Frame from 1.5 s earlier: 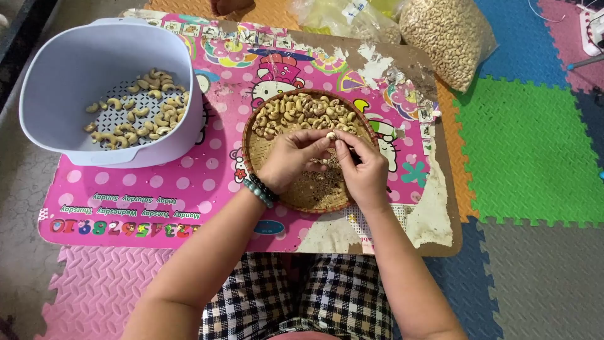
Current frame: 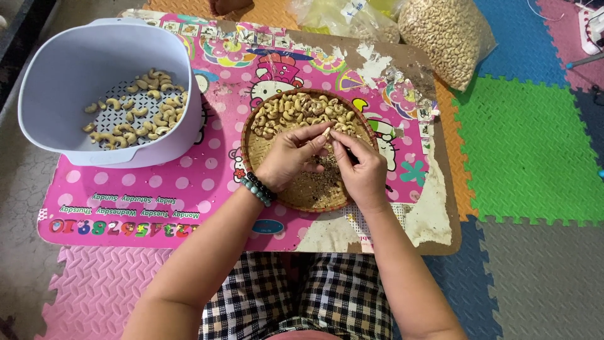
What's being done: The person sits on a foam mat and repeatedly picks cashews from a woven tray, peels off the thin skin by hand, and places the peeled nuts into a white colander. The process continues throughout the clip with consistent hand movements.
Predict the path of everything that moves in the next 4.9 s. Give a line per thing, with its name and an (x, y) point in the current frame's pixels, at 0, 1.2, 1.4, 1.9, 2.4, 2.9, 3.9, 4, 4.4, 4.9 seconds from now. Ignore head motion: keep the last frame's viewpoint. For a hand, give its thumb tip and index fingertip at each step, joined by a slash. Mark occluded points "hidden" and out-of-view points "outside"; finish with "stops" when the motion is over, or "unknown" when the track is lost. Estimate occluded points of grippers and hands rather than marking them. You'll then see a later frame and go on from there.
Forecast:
left hand: (323, 138)/(328, 125) (321, 137)/(325, 124) (322, 137)/(325, 124) (324, 139)/(324, 128) (321, 139)/(324, 127) (322, 138)/(325, 131) (323, 138)/(328, 132) (322, 137)/(328, 132) (325, 137)/(325, 131) (325, 144)/(319, 134)

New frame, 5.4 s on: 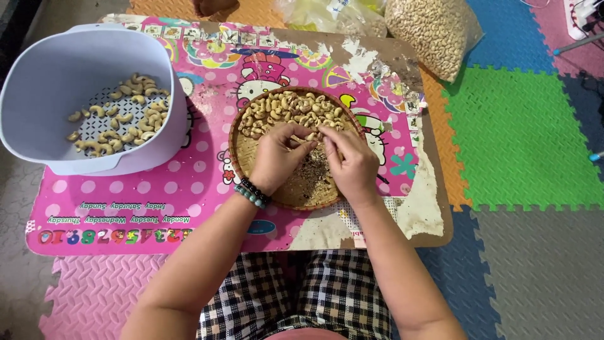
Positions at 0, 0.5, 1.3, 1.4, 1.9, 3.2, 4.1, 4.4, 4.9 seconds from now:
small black-handled knife: (343, 154) (358, 149) (354, 150) (353, 149) (341, 154) stops
cashew nut: (314, 136) (132, 66) hidden hidden hidden hidden hidden hidden hidden
left hand: (310, 143)/(305, 132) (137, 74)/(125, 61) (290, 129)/(290, 122) (299, 132)/(298, 121) (306, 129)/(308, 122) (312, 127)/(314, 121) (310, 129)/(316, 119) (313, 134)/(318, 119) (313, 134)/(318, 121)
right hand: (329, 138)/(322, 128) (345, 128)/(344, 119) (341, 130)/(335, 121) (339, 130)/(333, 121) (323, 140)/(318, 132) (326, 136)/(320, 128) stops

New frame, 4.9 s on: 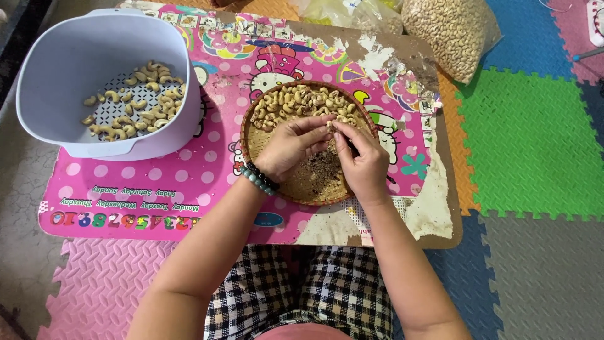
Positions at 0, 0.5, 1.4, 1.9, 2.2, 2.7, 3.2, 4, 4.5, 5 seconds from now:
small black-handled knife: (355, 149) (354, 151) (354, 150) (356, 151) (357, 152) (353, 153) (355, 151) (358, 151) (364, 146) (372, 146)
left hand: (326, 130)/(331, 117) (327, 132)/(329, 118) (324, 129)/(328, 121) (325, 129)/(330, 122) (324, 130)/(328, 124) (328, 132)/(326, 117) (324, 130)/(325, 122) (324, 131)/(325, 124) (188, 75)/(185, 50) (302, 116)/(317, 114)
right hand: (341, 135)/(336, 123) (338, 136)/(336, 120) (338, 136)/(335, 123) (343, 136)/(338, 124) (341, 137)/(336, 126) (338, 137)/(333, 127) (342, 136)/(338, 124) (346, 132)/(340, 122) (355, 128)/(354, 116) (363, 128)/(359, 117)

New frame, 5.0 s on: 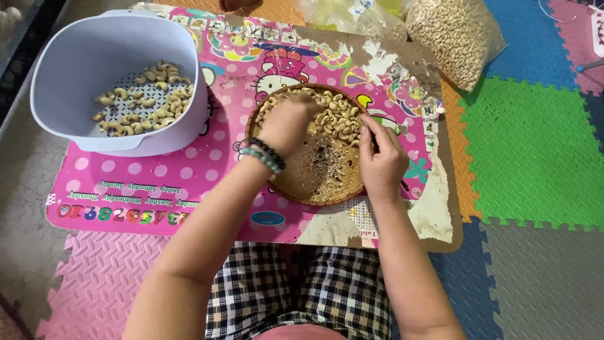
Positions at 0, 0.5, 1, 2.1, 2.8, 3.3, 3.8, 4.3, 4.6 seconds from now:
small black-handled knife: (375, 145) (372, 148) (360, 150) stops
left hand: (307, 115)/(321, 113) (322, 124)/(327, 116) (330, 130)/(329, 121) (330, 131)/(327, 125) (335, 135)/(331, 128) (333, 136)/(331, 130) (332, 137)/(330, 135) (330, 139)/(331, 141) (330, 139)/(331, 142)
right hand: (366, 127)/(363, 117) (360, 129)/(356, 121) (346, 136)/(340, 125) (345, 135)/(340, 126) (347, 135)/(342, 126) (346, 135)/(341, 127) stops

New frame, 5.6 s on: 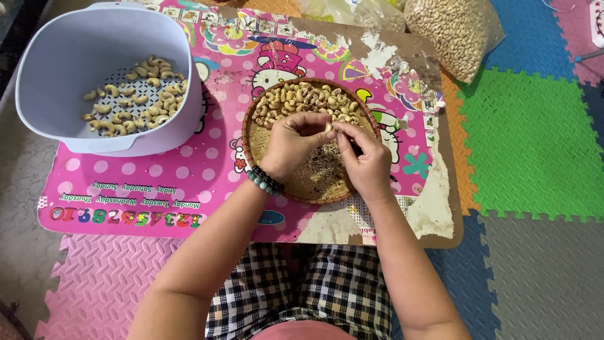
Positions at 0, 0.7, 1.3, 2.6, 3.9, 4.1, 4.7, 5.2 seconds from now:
small black-handled knife: (356, 148) (355, 152) (360, 150) (370, 142) (357, 145) stops
left hand: (335, 137)/(328, 118) (335, 144)/(327, 125) (334, 135)/(330, 121) (290, 105)/(305, 98) (332, 130)/(326, 119) stops
right hand: (343, 134)/(335, 123) (340, 138)/(333, 129) (348, 132)/(342, 122) (357, 125)/(356, 111) (341, 132)/(337, 120) stops

